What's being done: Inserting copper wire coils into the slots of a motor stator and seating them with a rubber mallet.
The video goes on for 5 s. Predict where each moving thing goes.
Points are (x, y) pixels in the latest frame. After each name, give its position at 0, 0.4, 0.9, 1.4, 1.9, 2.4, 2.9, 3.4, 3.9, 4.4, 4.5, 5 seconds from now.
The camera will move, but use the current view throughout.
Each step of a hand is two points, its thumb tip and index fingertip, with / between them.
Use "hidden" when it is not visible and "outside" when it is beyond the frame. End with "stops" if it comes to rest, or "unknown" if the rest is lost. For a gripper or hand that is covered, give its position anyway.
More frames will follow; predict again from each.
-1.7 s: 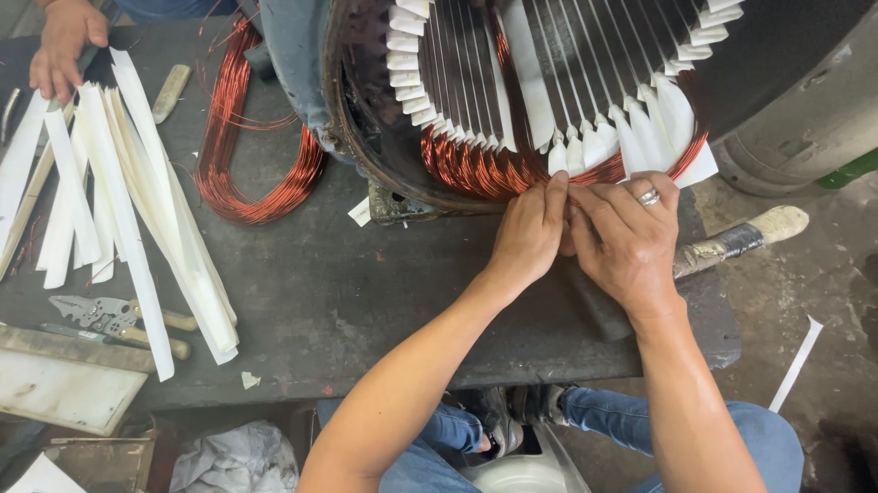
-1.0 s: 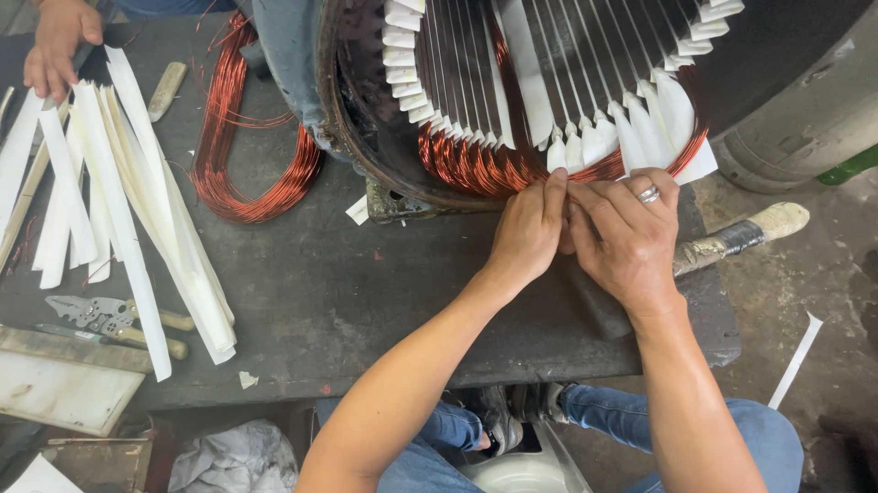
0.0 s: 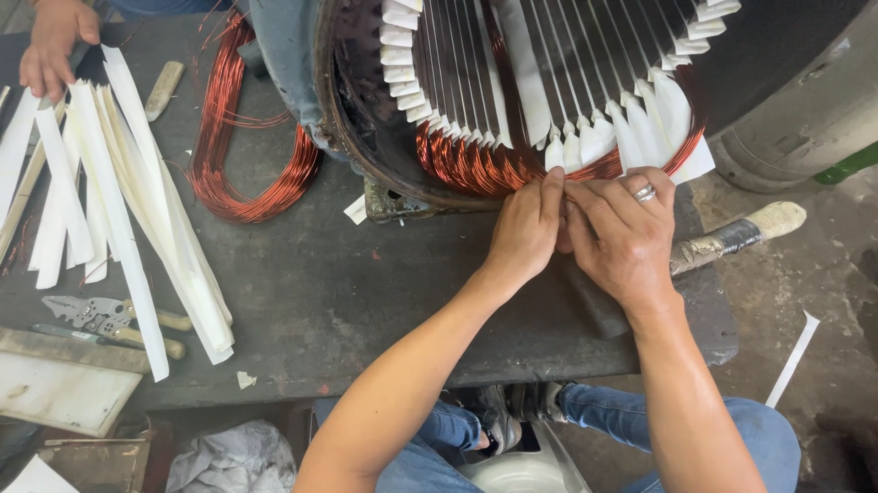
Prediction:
copper wire coil: (598, 168) (600, 168) (600, 167) (599, 167) (600, 167) (601, 167) (600, 168) (599, 168) (561, 184) (581, 176) stops
left hand: (556, 167)/(564, 216) (558, 168)/(563, 216) (555, 168)/(563, 215) (556, 168)/(562, 213) (556, 168)/(564, 213) (558, 167)/(563, 214) (558, 168)/(565, 216) (559, 167)/(565, 212) (509, 154)/(560, 201) (507, 159)/(512, 149) (511, 164)/(514, 154) (517, 166)/(540, 170)
right hand: (568, 195)/(564, 186) (568, 197)/(567, 187) (569, 196)/(567, 187) (570, 196)/(567, 186) (569, 195)/(566, 186) (570, 196)/(567, 187) (569, 196)/(568, 187) (565, 198)/(565, 187) (542, 193)/(557, 159) (537, 178)/(551, 167) (540, 178)/(554, 170) (547, 175)/(555, 171)

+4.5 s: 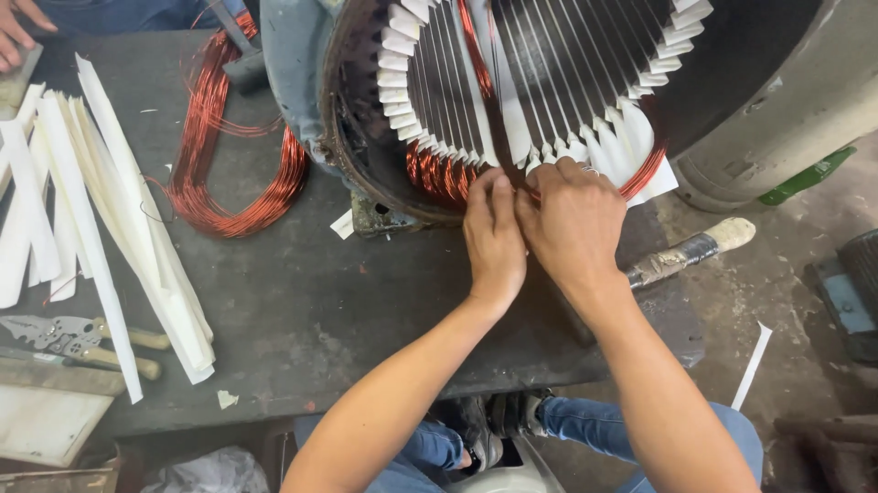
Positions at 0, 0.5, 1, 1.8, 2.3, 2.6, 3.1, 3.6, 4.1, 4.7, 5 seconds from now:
left hand: (499, 180)/(500, 171) (504, 182)/(524, 187) (511, 186)/(525, 202) (503, 189)/(518, 191) (517, 190)/(524, 186) (527, 189)/(518, 177) (532, 204)/(524, 193) (543, 213)/(544, 187) (572, 215)/(539, 198) (576, 211)/(540, 201) (580, 203)/(544, 199)
right hand: (524, 194)/(537, 186) (531, 191)/(538, 188) (537, 195)/(542, 200) (523, 185)/(527, 190) (539, 188)/(543, 196) (542, 199)/(540, 202) (544, 200)/(537, 194) (551, 211)/(543, 202) (591, 209)/(597, 184) (587, 198)/(591, 182) (586, 196)/(594, 180)

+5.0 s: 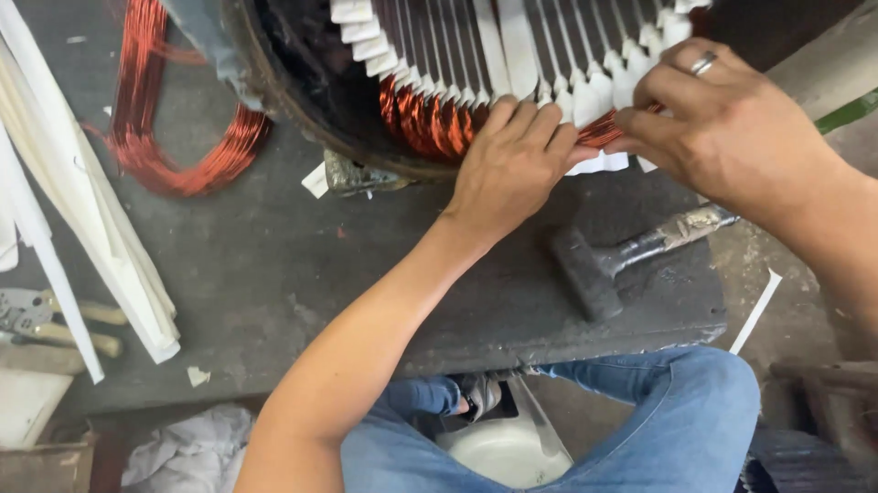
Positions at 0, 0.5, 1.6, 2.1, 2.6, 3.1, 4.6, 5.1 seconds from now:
copper wire coil: (597, 133) (598, 136) (602, 132) (603, 132) (606, 125) (616, 104) (601, 131) (601, 131)
long white paper strip: (491, 44) (491, 44) (491, 44) (491, 44) (491, 44) outside (580, 391) (681, 452)
long white paper strip: (519, 44) (519, 44) (519, 44) (519, 44) (519, 44) outside (684, 303) (792, 305)
left hand: (606, 148)/(560, 141) (606, 149)/(567, 137) (603, 156)/(558, 140) (606, 152)/(565, 131) (614, 149)/(570, 124) (597, 132)/(568, 134) (552, 127)/(556, 138) (576, 148)/(544, 167)
right hand: (614, 138)/(625, 116) (601, 140)/(629, 128) (622, 139)/(677, 113) (620, 143)/(674, 118) (601, 76)/(617, 57) (490, 48)/(504, 42) (757, 424)/(739, 398) outside

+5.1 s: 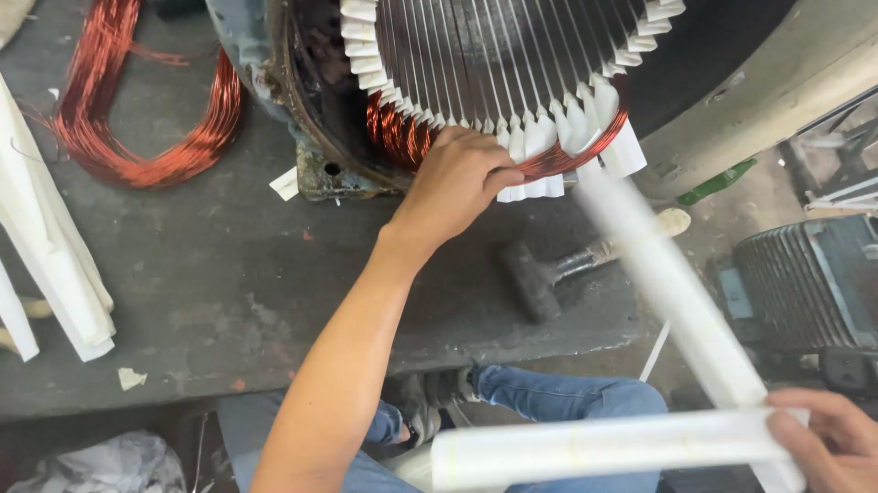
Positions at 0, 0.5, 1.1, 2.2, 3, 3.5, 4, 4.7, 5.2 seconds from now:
copper wire coil: (545, 164) (554, 157) (562, 161) (553, 164) stops
long white paper strip: (610, 446) (592, 406) (483, 169) hidden (740, 113) hidden hidden hidden hidden
long white paper strip: (686, 315) (866, 383) (533, 142) hidden hidden hidden hidden hidden hidden
left hand: (526, 176)/(499, 191) (532, 172)/(518, 165) (545, 171)/(520, 181) (533, 167)/(513, 174) (531, 162)/(516, 167) stops
right hand: (768, 419)/(764, 402) (872, 421)/(853, 403) (581, 289)/(584, 295) (548, 70)/(589, 98) (762, 124)/(744, 121) unknown

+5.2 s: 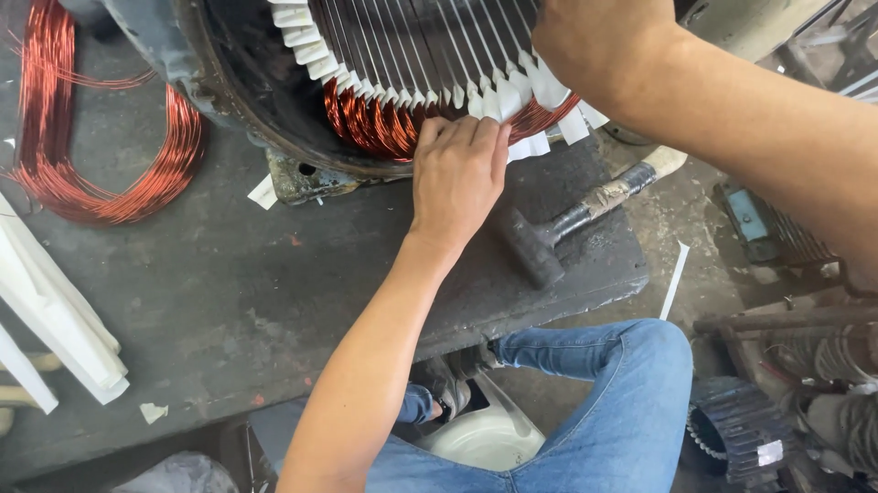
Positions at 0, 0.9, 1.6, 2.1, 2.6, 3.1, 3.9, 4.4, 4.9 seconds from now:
copper wire coil: (528, 122) (521, 124) (526, 124) (527, 120) (533, 119) (547, 108) (547, 114) (536, 112) (524, 123)
black rubber mallet with taped handle: (590, 207) (590, 207) (590, 207) (590, 207) (590, 207) (590, 206) (658, 146) (630, 153) (774, 174)
left hand: (507, 125)/(493, 140) (533, 146)/(492, 131) (523, 141)/(484, 145) (532, 135)/(487, 133) (534, 136)/(489, 131) (502, 125)/(517, 127) (519, 131)/(526, 121) (514, 131)/(529, 122) (603, 167)/(572, 100)
right hand: (594, 35)/(592, 54) (552, 140)/(583, 110) (549, 127)/(588, 103) (541, 119)/(583, 91) (569, 78)/(597, 92) (580, 235)/(585, 191) (654, 187)/(651, 116) (620, 183)/(616, 118) (797, 208)/(868, 91)

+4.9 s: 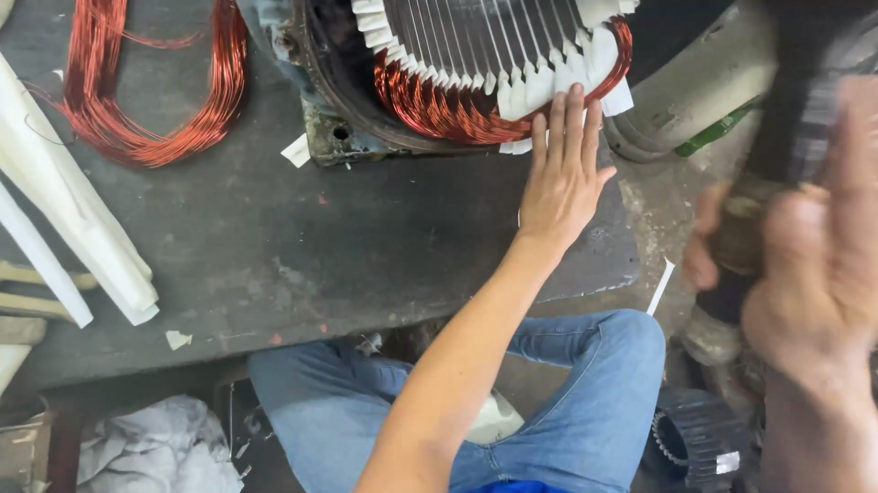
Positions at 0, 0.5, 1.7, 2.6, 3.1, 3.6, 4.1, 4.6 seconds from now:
copper wire coil: (549, 118) (548, 122) (568, 111) (553, 113) (543, 114) (544, 121) (558, 115) (544, 119)
black rubber mallet with taped handle: (768, 171) (678, 150) (546, 196) (534, 214) (585, 186) (525, 217) (553, 220) (826, 224)
left hand: (615, 167)/(596, 100) (604, 189)/(591, 112) (599, 183)/(580, 114) (578, 167)/(571, 112) (567, 174)/(568, 113) (564, 171)/(572, 114) (569, 165)/(570, 118) (540, 169)/(534, 110)
right hand: (783, 199)/(848, 105) (698, 120)/(690, 53) (545, 185)/(536, 140) (532, 184)/(515, 141) (594, 156)/(595, 91) (521, 198)/(524, 141) (542, 209)/(537, 157) (836, 235)/outside

